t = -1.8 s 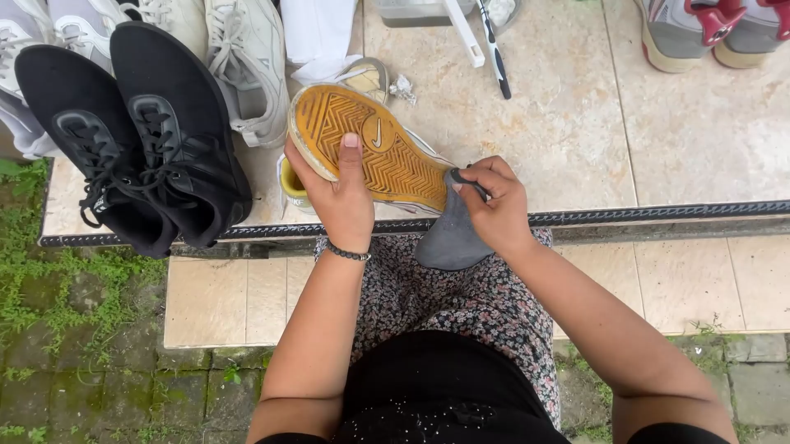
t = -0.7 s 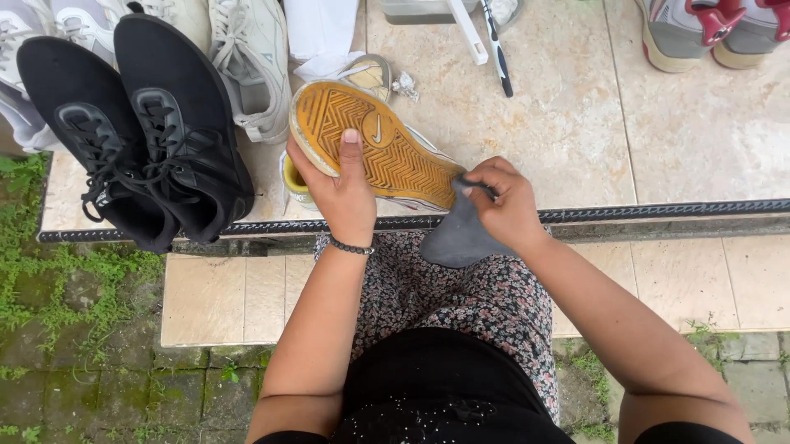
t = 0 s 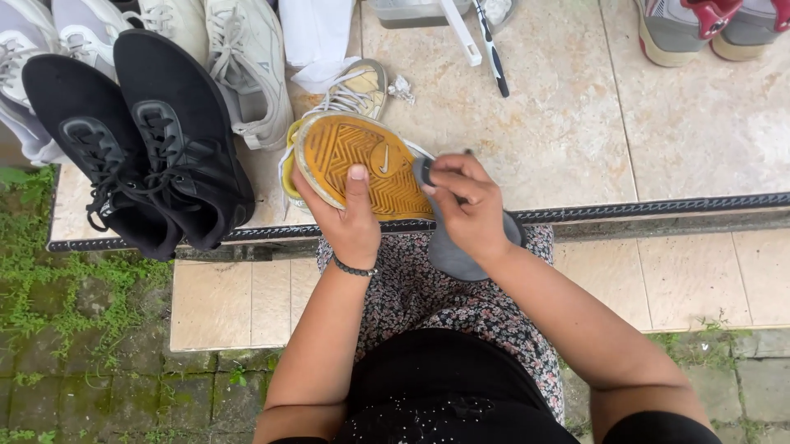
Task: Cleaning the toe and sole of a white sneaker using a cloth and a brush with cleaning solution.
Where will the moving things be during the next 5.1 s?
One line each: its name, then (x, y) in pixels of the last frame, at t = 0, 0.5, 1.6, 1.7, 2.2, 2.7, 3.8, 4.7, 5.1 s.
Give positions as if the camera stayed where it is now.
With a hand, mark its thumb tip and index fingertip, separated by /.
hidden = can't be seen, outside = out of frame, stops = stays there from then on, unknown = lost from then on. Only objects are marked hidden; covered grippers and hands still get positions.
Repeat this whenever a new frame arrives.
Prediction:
white and yellow Nike sneaker: (368, 166) (391, 146) (390, 135) (397, 122) (407, 129) (395, 150) (380, 166) (394, 198) (434, 218)
gray and yellow cloth: (454, 241) (467, 184) (473, 192) (447, 168) (454, 182) (455, 214) (478, 219) (493, 219) (459, 173)
left hand: (355, 166)/(304, 140) (383, 151)/(338, 116) (360, 130)/(316, 101) (381, 163)/(337, 98) (391, 174)/(359, 102) (368, 173)/(337, 113) (362, 160)/(284, 126) (360, 189)/(293, 137) (401, 172)/(406, 97)
right hand: (425, 184)/(422, 175) (467, 132)/(460, 111) (472, 145)/(480, 116) (457, 126)/(467, 81) (455, 118)/(452, 93) (461, 128)/(453, 125) (482, 178)/(478, 167) (502, 159)/(503, 142) (432, 158)/(436, 154)

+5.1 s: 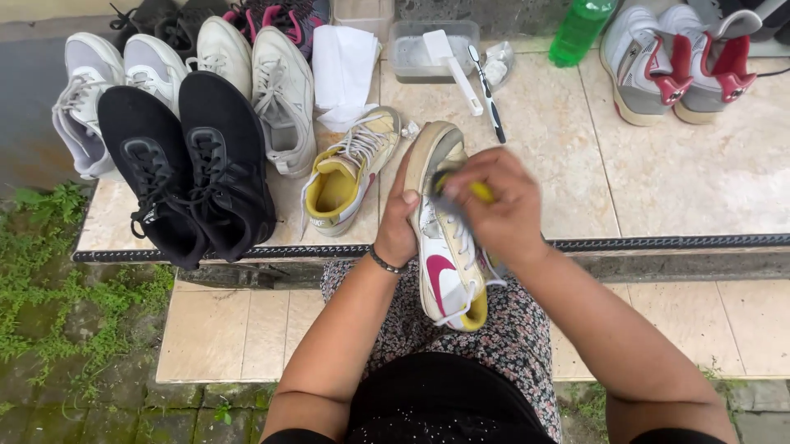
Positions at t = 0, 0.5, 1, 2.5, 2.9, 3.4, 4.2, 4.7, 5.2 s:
white and yellow Nike sneaker: (444, 234) (442, 240) (423, 227) (409, 225) (413, 221) (428, 205) (391, 170) (395, 159) (417, 174)
gray and yellow cloth: (467, 197) (494, 205) (454, 195) (445, 238) (454, 264) (441, 307) (456, 289) (464, 254) (451, 283)
left hand: (420, 192)/(424, 136) (406, 200)/(426, 158) (364, 179)/(390, 148) (367, 167)/(388, 141) (359, 161)/(378, 140) (356, 157)/(409, 140) (405, 178)/(336, 162) (433, 199)/(342, 158) (408, 176)/(384, 144)
right hand: (444, 185)/(449, 181) (491, 145)/(503, 138) (442, 199)/(439, 166) (451, 228)/(434, 215) (430, 278)/(437, 197) (468, 232)/(484, 195) (499, 211)/(487, 201) (493, 219)/(507, 197) (436, 247)/(432, 232)

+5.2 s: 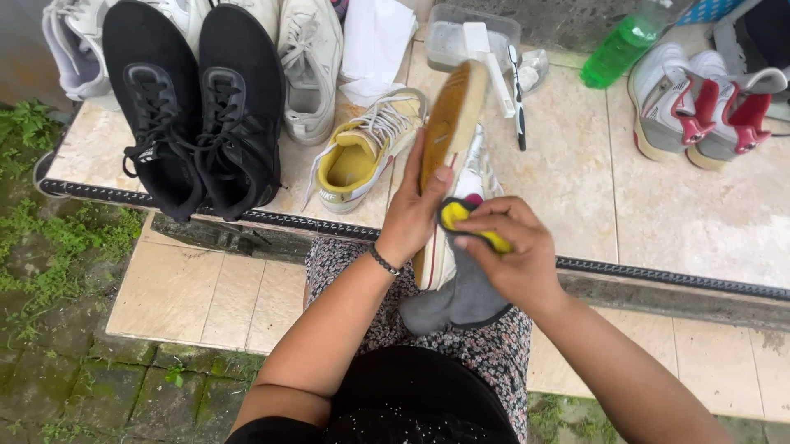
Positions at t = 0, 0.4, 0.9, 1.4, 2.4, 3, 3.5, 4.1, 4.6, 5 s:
white and yellow Nike sneaker: (454, 160) (466, 190) (475, 228) (467, 234) (452, 217) (453, 215) (460, 211) (433, 198) (419, 190) (427, 188)
gray and yellow cloth: (467, 277) (506, 254) (534, 224) (515, 237) (527, 186) (515, 224) (523, 225) (484, 234) (485, 251) (475, 253)
left hand: (451, 160)/(421, 122) (450, 177)/(439, 142) (474, 202)/(485, 163) (464, 202)/(461, 161) (408, 200)/(474, 194) (426, 198)/(474, 187) (434, 189)/(472, 193) (411, 170)/(475, 207) (410, 171)/(461, 187) (407, 170)/(446, 176)
right hand: (456, 239)/(457, 222) (555, 161)/(573, 153) (561, 124)/(576, 105) (495, 170)/(496, 157) (530, 133)/(533, 111) (509, 158)/(493, 157) (516, 160)/(500, 157) (478, 216)/(471, 201) (484, 221)/(474, 206) (472, 231)/(462, 217)

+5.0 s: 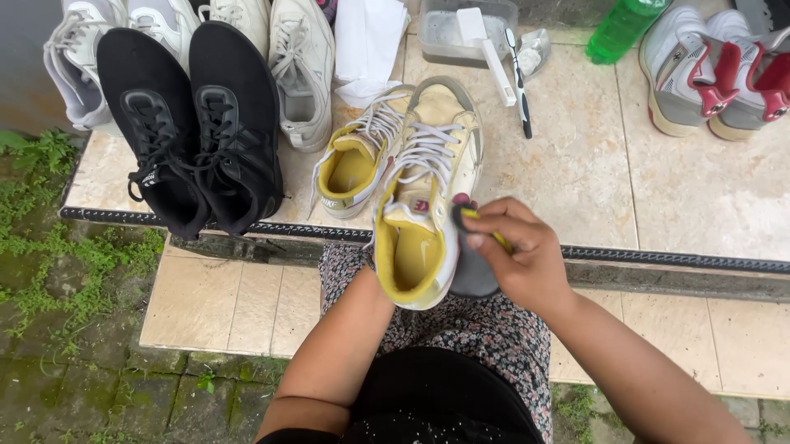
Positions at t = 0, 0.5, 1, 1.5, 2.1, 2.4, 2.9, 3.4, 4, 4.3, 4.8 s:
white and yellow Nike sneaker: (427, 189) (430, 184) (423, 176) (393, 169) (384, 181) (392, 181) (384, 178) (403, 173) (430, 182) (447, 185) (445, 185)
gray and yellow cloth: (474, 257) (471, 266) (483, 259) (481, 260) (478, 231) (479, 244) (474, 268) (478, 283) (485, 238) (521, 254) (552, 259)
left hand: (405, 172)/(446, 175) (407, 170)/(438, 165) (372, 155)/(412, 142) (363, 186)/(343, 180) (423, 191)/(351, 201) (411, 209)/(364, 215) (376, 199)/(368, 178) (359, 170)/(413, 147) (409, 190)/(413, 153) (432, 196)/(416, 148) (435, 216)/(427, 158)
right hand: (470, 233)/(458, 220) (493, 218)/(488, 189) (459, 262)/(502, 198) (499, 225)/(530, 195) (472, 218)/(551, 150) (484, 216)/(530, 156) (487, 241)/(528, 173) (508, 235)/(507, 204) (465, 224)/(472, 189) (524, 208)/(504, 195) (589, 201)/(597, 160)

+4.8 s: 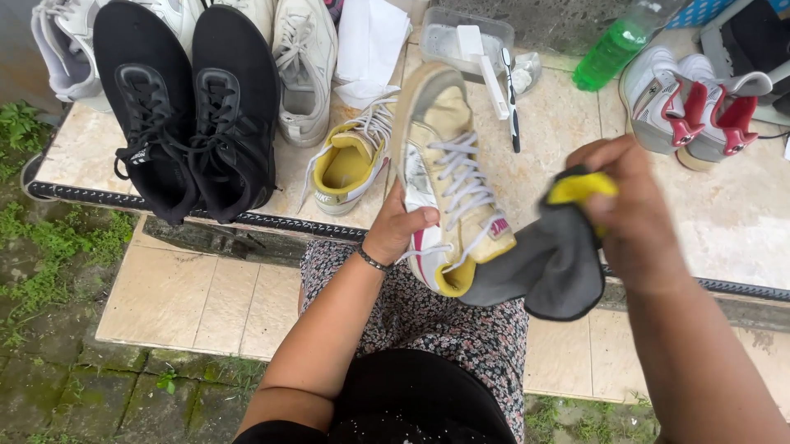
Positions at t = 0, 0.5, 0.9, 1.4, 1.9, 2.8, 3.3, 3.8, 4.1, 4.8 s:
white and yellow Nike sneaker: (447, 185) (447, 187) (469, 223) (447, 214) (458, 201) (459, 183) stops
gray and yellow cloth: (555, 253) (506, 258) (514, 218) (531, 193) (496, 237) (527, 214) (517, 217) stops
left hand: (436, 213)/(430, 159) (435, 224)/(444, 174) (457, 238)/(475, 198) (423, 213)/(469, 219) (438, 181)/(470, 188) (432, 204)/(430, 174) (434, 197)/(432, 183) (438, 141)/(445, 143) (462, 162)/(470, 143) (459, 161)/(450, 137)
right hand: (588, 204)/(595, 169) (489, 234)/(490, 219) (489, 180)/(518, 170) (539, 135)/(565, 131) (471, 225)/(486, 194) (590, 150)/(559, 158) (462, 194)/(481, 150) (488, 159)/(486, 162) (482, 155)/(483, 154) (466, 152)/(476, 146)

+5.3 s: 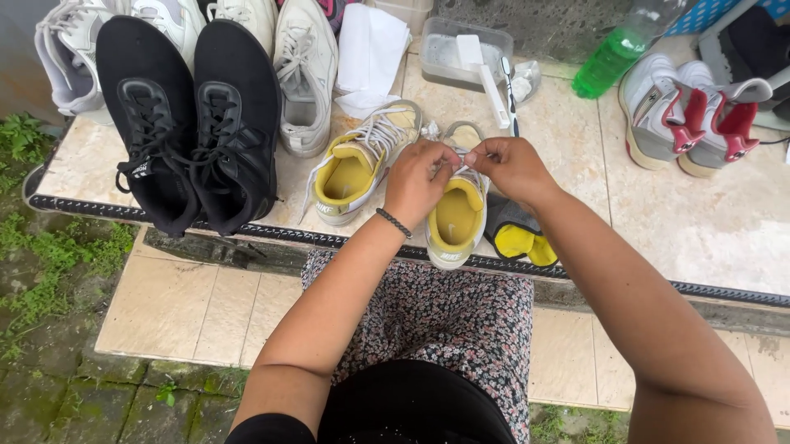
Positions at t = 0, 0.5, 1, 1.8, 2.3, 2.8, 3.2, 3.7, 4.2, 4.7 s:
left hand: (449, 164)/(454, 163) (450, 159)/(451, 158) (429, 174)/(423, 176) (469, 170)/(469, 163) (465, 164)/(465, 156) (459, 168)/(462, 156) (447, 170)/(446, 144) (456, 176)/(457, 147) (459, 180)/(456, 143) (444, 176)/(455, 134)
right hand: (468, 158)/(468, 162) (474, 155)/(469, 150) (495, 185)/(497, 177) (469, 150)/(478, 138) (472, 174)/(472, 165) (467, 179)/(468, 172) (455, 176)/(454, 161) (455, 178)/(463, 167) (457, 179)/(461, 168) (467, 184)/(471, 176)

